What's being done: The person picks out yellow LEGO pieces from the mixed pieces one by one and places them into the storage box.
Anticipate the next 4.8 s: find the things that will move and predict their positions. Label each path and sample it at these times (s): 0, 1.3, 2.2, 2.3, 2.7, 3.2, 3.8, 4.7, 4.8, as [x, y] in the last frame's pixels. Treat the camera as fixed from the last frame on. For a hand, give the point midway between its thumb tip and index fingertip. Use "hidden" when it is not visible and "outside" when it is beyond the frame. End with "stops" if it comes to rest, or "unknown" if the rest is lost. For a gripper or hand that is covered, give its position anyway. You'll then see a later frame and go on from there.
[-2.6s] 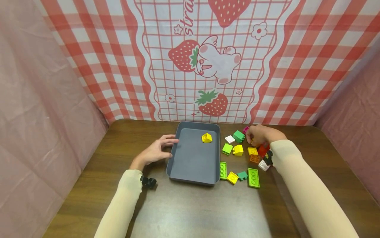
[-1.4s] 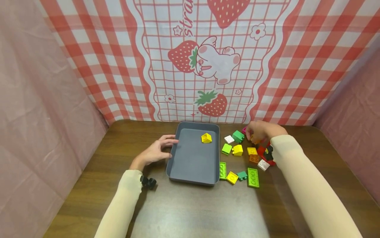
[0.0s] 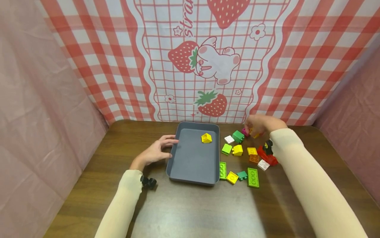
yellow LEGO brick: [254, 134] [242, 134] [232, 133] [231, 133] [227, 134] [224, 133] [217, 132] [209, 133] [208, 133]
right hand: [253, 135] [241, 135] [235, 136] [234, 137] [231, 137] [229, 136] [221, 137] [212, 137] [211, 137]

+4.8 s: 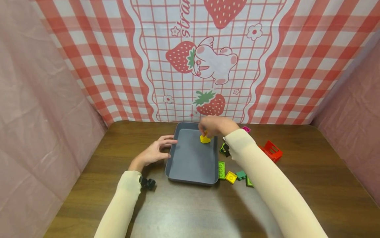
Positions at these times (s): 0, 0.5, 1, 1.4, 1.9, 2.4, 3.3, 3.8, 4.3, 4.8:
yellow LEGO brick: [206, 133] [203, 134] [203, 140] [204, 144] [205, 147] [206, 148] hidden hidden [208, 150] [208, 150]
right hand: [210, 136] [206, 137] [206, 143] [207, 147] [208, 148] [210, 150] [209, 149] stops

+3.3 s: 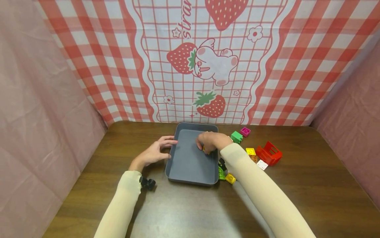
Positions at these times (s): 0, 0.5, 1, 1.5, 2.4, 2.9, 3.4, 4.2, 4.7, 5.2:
right hand: [209, 150] [208, 150] [208, 149] [206, 149] [205, 146] [205, 145] [207, 149] [210, 152] [218, 150] [227, 149]

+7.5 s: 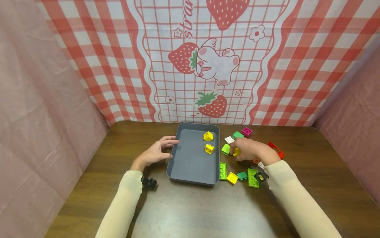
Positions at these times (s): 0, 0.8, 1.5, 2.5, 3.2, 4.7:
yellow LEGO brick: [237, 152] [237, 153] [237, 153] [236, 149] [234, 142] [230, 139]
right hand: [236, 157] [238, 159] [239, 158] [237, 155] [236, 148] [231, 144]

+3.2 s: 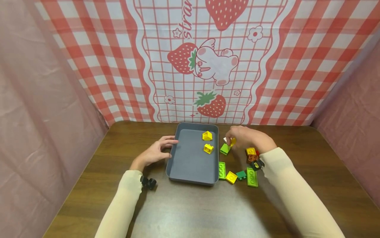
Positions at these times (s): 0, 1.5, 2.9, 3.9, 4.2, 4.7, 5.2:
yellow LEGO brick: [233, 141] [229, 138] [215, 138] [203, 139] [200, 140] [199, 143] [201, 151]
right hand: [235, 148] [230, 144] [216, 143] [205, 145] [203, 146] [202, 148] [205, 155]

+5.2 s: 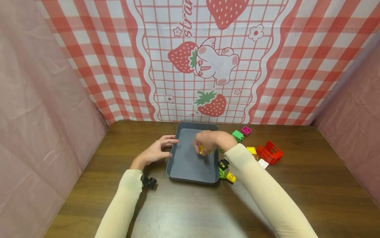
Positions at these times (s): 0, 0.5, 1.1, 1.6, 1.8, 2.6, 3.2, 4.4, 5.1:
yellow LEGO brick: [201, 150] [202, 154] [201, 156] stops
right hand: [205, 154] [206, 157] [206, 160] [206, 161] [206, 161] [203, 160] [202, 159] [204, 147] [214, 148]

